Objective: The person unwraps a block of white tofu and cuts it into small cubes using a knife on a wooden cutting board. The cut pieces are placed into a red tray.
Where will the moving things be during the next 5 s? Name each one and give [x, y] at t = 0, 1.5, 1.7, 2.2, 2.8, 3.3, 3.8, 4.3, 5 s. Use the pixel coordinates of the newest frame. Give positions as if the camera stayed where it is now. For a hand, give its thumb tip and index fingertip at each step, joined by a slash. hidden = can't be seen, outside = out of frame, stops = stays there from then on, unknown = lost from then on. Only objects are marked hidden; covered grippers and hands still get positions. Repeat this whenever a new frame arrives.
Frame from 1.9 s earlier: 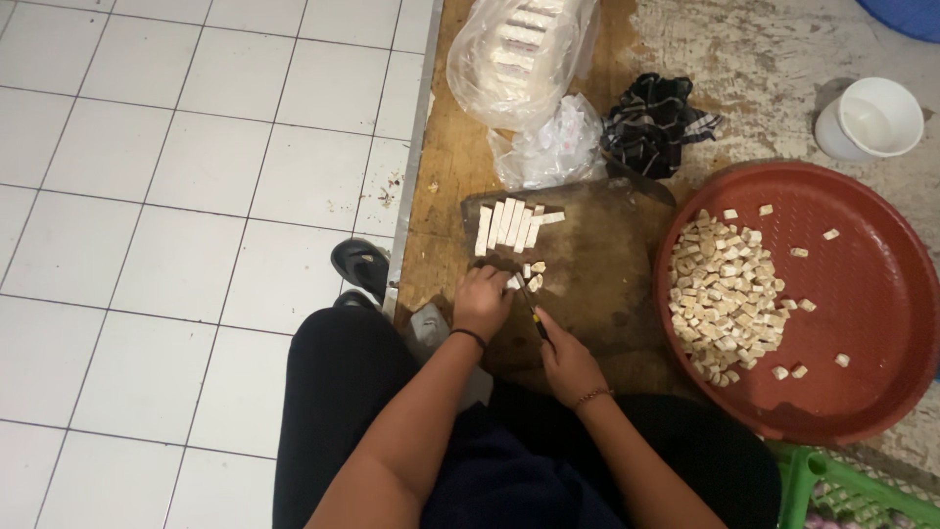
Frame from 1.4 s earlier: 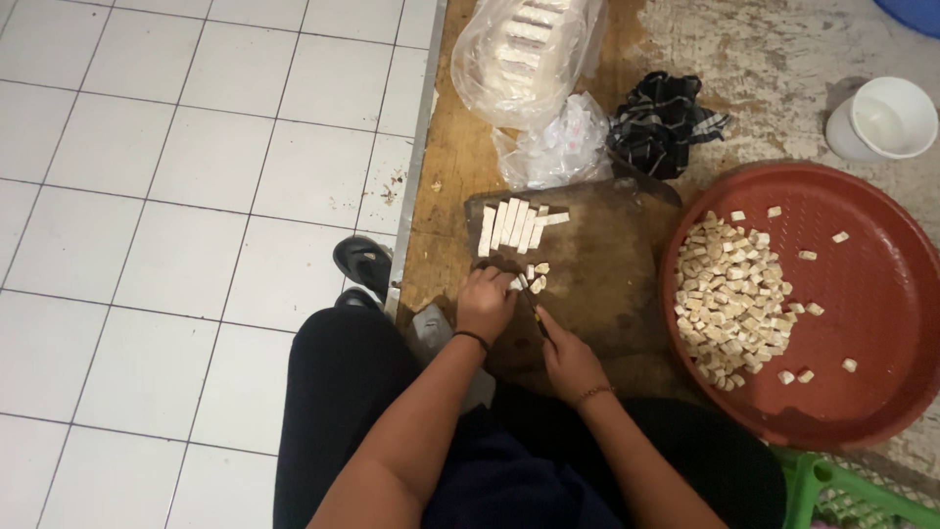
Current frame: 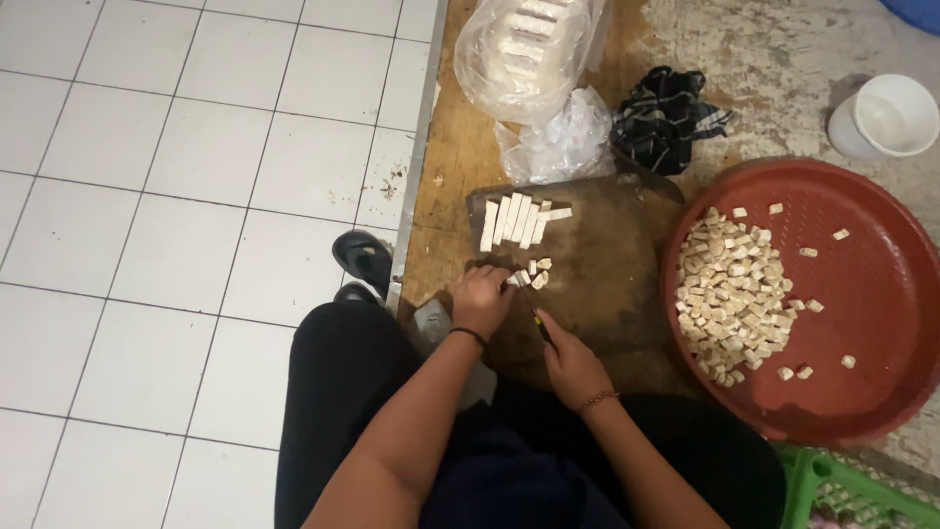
yellow and black utility knife: [536, 316] [561, 307] [568, 295] [567, 288] [574, 281] [572, 286] [549, 277] [558, 277] [587, 286]
handful of white tofu pieces: [529, 275] [522, 275] [523, 276] [533, 274] [531, 270] [529, 268] [716, 311] hidden hidden
small tofu cube: hidden hidden hidden hidden hidden [526, 305] [526, 305] [526, 305] [587, 294]
left hand: [513, 289]/[508, 277] [502, 287]/[498, 275] [503, 286]/[501, 276] [540, 302]/[530, 256] [533, 279]/[524, 268] [541, 264]/[533, 262] [732, 323]/[717, 312] [741, 305]/[735, 284] [511, 310]/[515, 302]
right hand: [548, 347]/[541, 311] [566, 338]/[566, 300] [569, 326]/[572, 288] [567, 315]/[572, 279] [570, 312]/[577, 277] [568, 306]/[578, 278] [543, 300]/[554, 274] [551, 296]/[564, 273] [582, 300]/[585, 278]

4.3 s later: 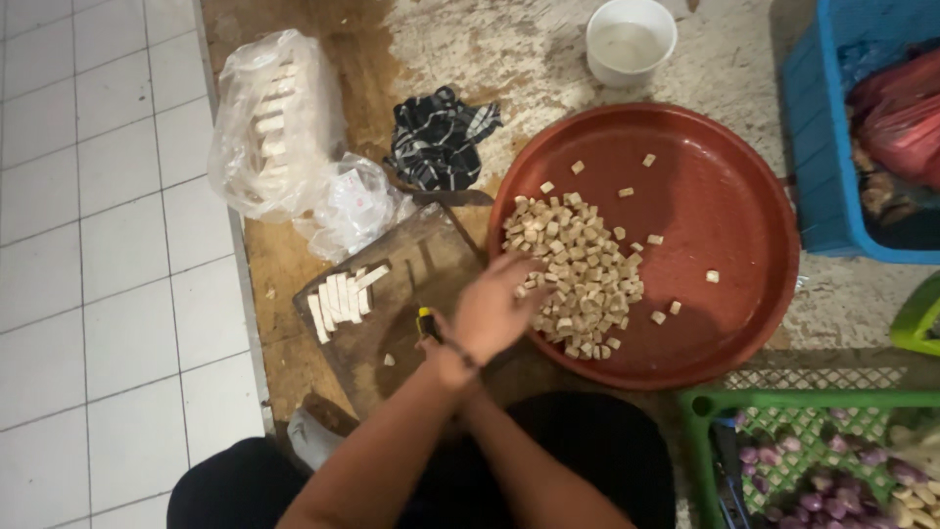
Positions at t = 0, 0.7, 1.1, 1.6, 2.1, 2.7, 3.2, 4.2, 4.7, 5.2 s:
yellow and black utility knife: [426, 316] [448, 316] [457, 351] [455, 303] [451, 305] [453, 304] [459, 300] [411, 355] [412, 354] [418, 354]
white tofu strip: [373, 276] [373, 276] [373, 276] [373, 276] [381, 273] [394, 303] [383, 350] [376, 335] stops
small tofu cube: [389, 360] [419, 335] [440, 319] hidden hidden hidden hidden hidden hidden hidden
left hand: [544, 291]/[539, 269] [392, 369]/[395, 359] [444, 319]/[449, 310] [461, 237]/[456, 218] [396, 276]/[387, 270] [404, 313]/[396, 291] [383, 376]/[364, 344] [386, 337]/[379, 333] stops
right hand: [426, 337]/[432, 309] [445, 332]/[447, 307] [455, 322]/[458, 299] [454, 320]/[449, 306] [451, 325]/[450, 303] [454, 322]/[452, 301] [458, 318]/[460, 295] [427, 378]/[411, 344] [428, 376]/[412, 344] [434, 375]/[418, 343]

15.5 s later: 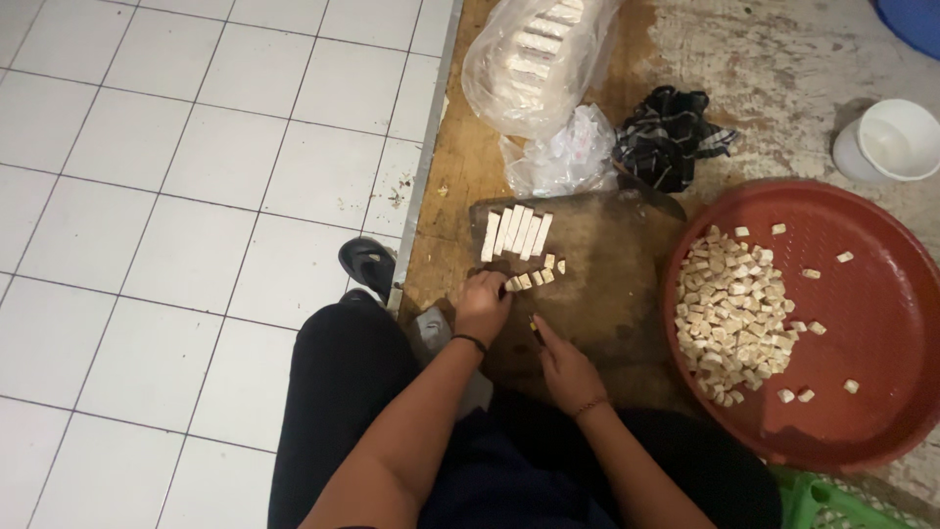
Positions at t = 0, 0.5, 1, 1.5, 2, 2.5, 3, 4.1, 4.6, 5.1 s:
yellow and black utility knife: [533, 326] [539, 331] [577, 307] [574, 295] [565, 287] [557, 280] [602, 281] [595, 283] [585, 253] [578, 283]
small tofu cube: hidden [506, 286] [518, 289] [505, 294] [649, 282] hidden hidden hidden hidden hidden
pair of small tofu cubes: hidden [525, 282] [525, 282] [525, 282] [525, 282] [525, 282] [525, 282] [535, 286] [693, 284] hidden
left hand: [509, 294]/[506, 283] [508, 292]/[504, 282] [523, 303]/[511, 275] [507, 299]/[503, 285] [641, 290]/[644, 276] [735, 292]/[734, 280] [503, 275]/[500, 267] [534, 289]/[532, 284] [684, 289]/[684, 280] [767, 335]/[768, 309]
right hand: [544, 351]/[537, 316] [552, 358]/[544, 323] [583, 334]/[582, 301] [576, 322]/[577, 292] [561, 301]/[567, 279] [552, 305]/[561, 276] [598, 296]/[603, 278] [590, 299]/[595, 280] [575, 300]/[580, 283] [571, 301]/[577, 287]

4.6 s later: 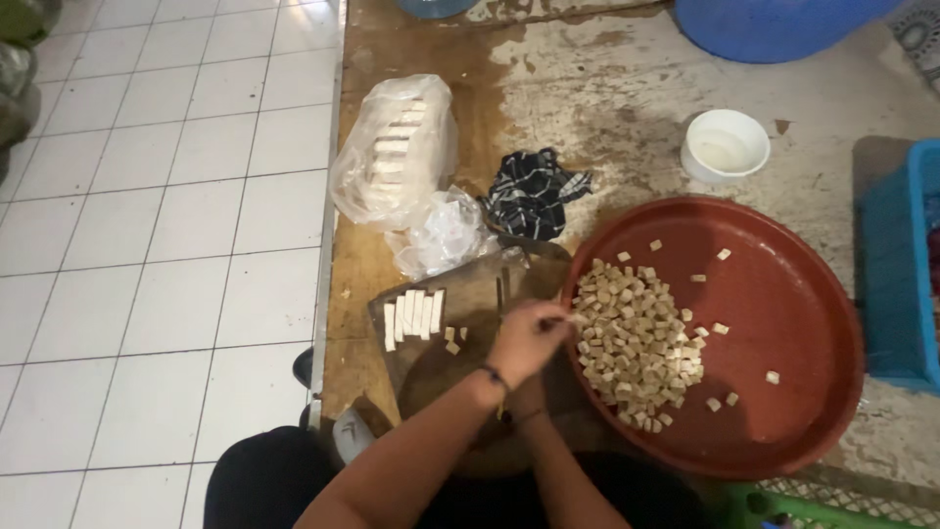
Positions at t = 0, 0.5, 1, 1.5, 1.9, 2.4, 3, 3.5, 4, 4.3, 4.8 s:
yellow and black utility knife: [501, 306] [505, 335] [531, 326] [528, 331] [520, 296] [522, 326] [526, 326] [521, 329] [516, 329] [525, 325] [525, 322]
small tofu cube: [452, 348] [452, 348] [452, 348] [456, 347] [531, 331] hidden hidden hidden hidden hidden hidden
small tofu cube: [448, 334] [448, 334] [448, 334] [448, 334] [448, 334] hidden hidden hidden [494, 308] hidden hidden
small tofu end piece: [463, 334] [463, 334] [463, 334] [463, 334] [463, 334] [463, 334] [463, 334] [466, 337] [499, 309] hidden hidden
left hand: [568, 327]/[568, 317] [650, 353]/[651, 325] [436, 335]/[435, 324] [459, 354]/[454, 336] [533, 341]/[534, 330] [484, 313]/[488, 288] [459, 342]/[461, 334] [456, 342]/[463, 331] [492, 312]/[493, 302] [622, 319]/[632, 300] [468, 288]/[473, 283]
right hand: [502, 353]/[505, 335] [501, 355]/[507, 338] [529, 340]/[527, 324] [524, 346]/[524, 330] [508, 350]/[520, 334] [516, 335]/[518, 323] [521, 340]/[518, 327] [516, 343]/[514, 329] [513, 344]/[515, 328] [519, 340]/[518, 328] [519, 335]/[519, 323]

